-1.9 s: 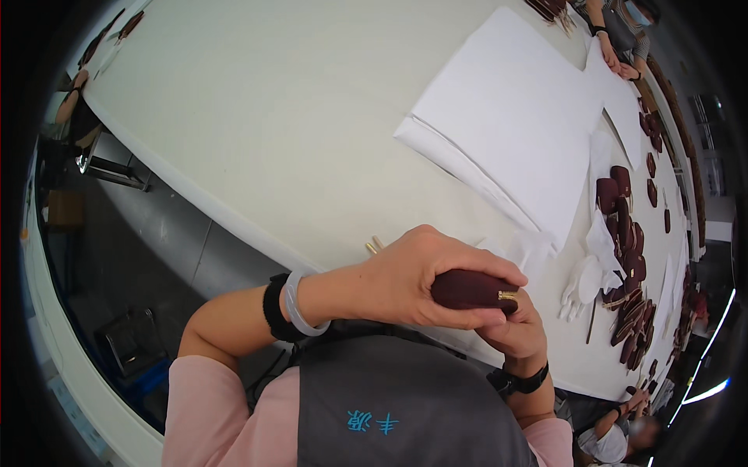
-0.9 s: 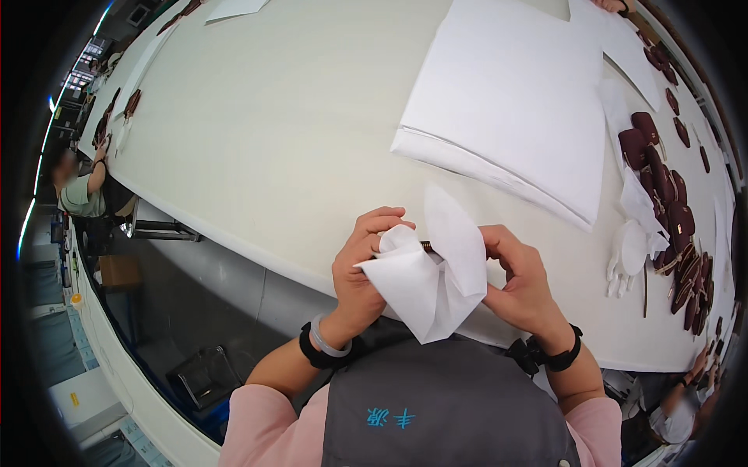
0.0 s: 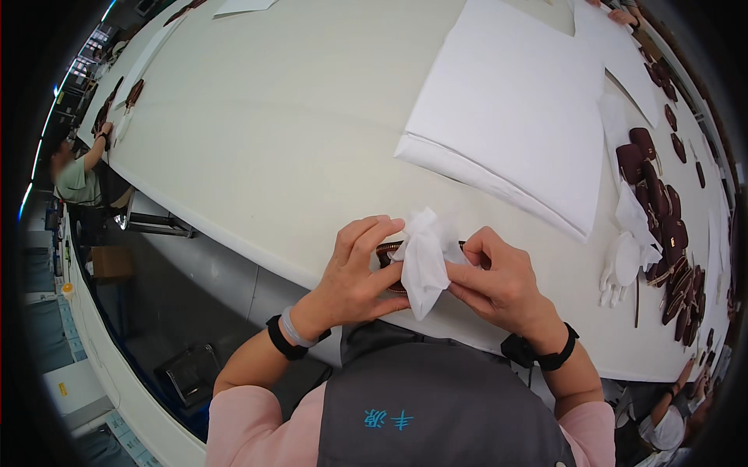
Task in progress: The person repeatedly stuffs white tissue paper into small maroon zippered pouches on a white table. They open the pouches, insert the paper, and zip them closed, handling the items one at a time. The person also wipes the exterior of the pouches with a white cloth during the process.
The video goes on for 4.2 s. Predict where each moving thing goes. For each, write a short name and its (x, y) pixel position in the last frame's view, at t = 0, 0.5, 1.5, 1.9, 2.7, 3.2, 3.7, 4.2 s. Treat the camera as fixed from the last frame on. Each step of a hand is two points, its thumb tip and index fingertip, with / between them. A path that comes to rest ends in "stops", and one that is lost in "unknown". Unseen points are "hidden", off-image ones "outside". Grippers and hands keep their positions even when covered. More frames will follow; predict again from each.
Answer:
maroon zippered pouch: (403, 267) (424, 259) (427, 258) (426, 253) (423, 246) (424, 237) (414, 230) (426, 226)
crumpled white tissue paper: (427, 257) (428, 253) (430, 257) (427, 251) (429, 242) (427, 233) (418, 224) (430, 219)
left hand: (414, 298)/(406, 264) (397, 281)/(397, 258) (389, 275)/(399, 258) (385, 267)/(396, 255) (400, 264)/(402, 248) (407, 260)/(403, 244) (399, 258)/(395, 239) (406, 256)/(404, 232)
right hand: (449, 281)/(444, 269) (469, 294)/(456, 263) (489, 261)/(474, 258) (487, 277)/(466, 254) unknown

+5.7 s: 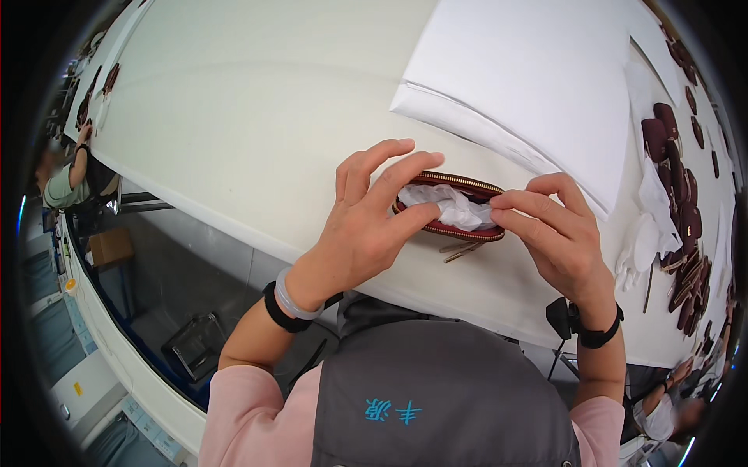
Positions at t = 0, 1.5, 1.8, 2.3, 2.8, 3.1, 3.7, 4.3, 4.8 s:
maroon zippered pouch: (450, 210) (443, 207) (443, 214) (450, 208) (446, 212) (441, 208) (440, 165) (450, 219) (450, 202)
crumpled white tissue paper: (449, 207) (449, 206) (449, 212) (455, 213) (453, 214) (444, 209) (445, 184) (452, 223) (451, 211)
left hand: (416, 219)/(430, 212) (398, 224)/(419, 207) (391, 220)/(412, 204) (417, 221)/(420, 201) (425, 218)/(435, 205) (390, 208)/(409, 198) (393, 194)/(411, 175) (404, 238)/(411, 221) (425, 241)/(422, 216)
right hand: (514, 231)/(497, 212) (508, 198)/(498, 189) (509, 215)/(496, 206) (505, 230)/(498, 218) (486, 240)/(484, 226) (499, 226)/(488, 217) (491, 191)/(481, 174) (499, 245)/(489, 225) (490, 249)/(484, 224)

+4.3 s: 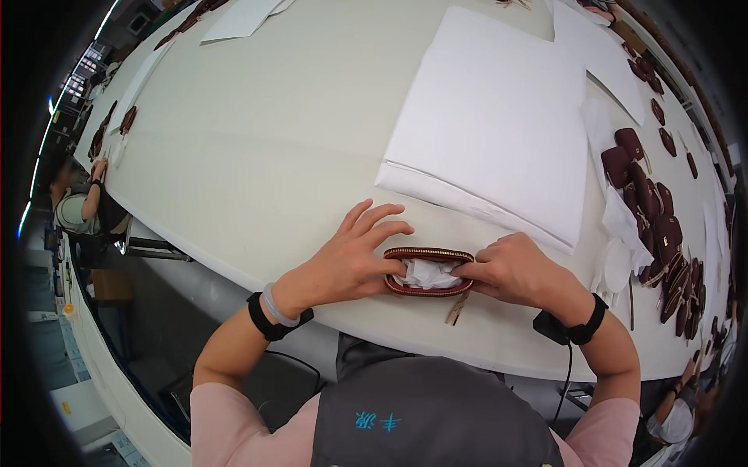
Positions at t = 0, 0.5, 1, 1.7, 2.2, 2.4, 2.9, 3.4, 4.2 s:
maroon zippered pouch: (429, 272) (425, 257) (426, 250) (431, 255) (456, 254) (456, 269) (448, 311) stops
crumpled white tissue paper: (428, 274) (424, 263) (427, 257) hidden hidden hidden hidden hidden hidden
flat white tissue sheet: (493, 123) (493, 123) (493, 123) (493, 123) (493, 123) (493, 123) (497, 112) (507, 110) (517, 115)
left hand: (389, 289)/(393, 274) (405, 289)/(401, 269) (409, 274)/(406, 264) (419, 240)/(415, 241) (446, 216)/(448, 233) (441, 242)/(445, 248) (430, 281)/(429, 258) (496, 186)/(501, 181) (488, 214)/(492, 197)
right hand: (471, 289)/(460, 273) (459, 291)/(451, 271) (457, 275)/(452, 270) (464, 266)/(466, 272) (495, 252)/(482, 266) (492, 289)/(486, 291) (518, 170)/(514, 155) (513, 154)/(510, 144) (512, 168)/(506, 138)

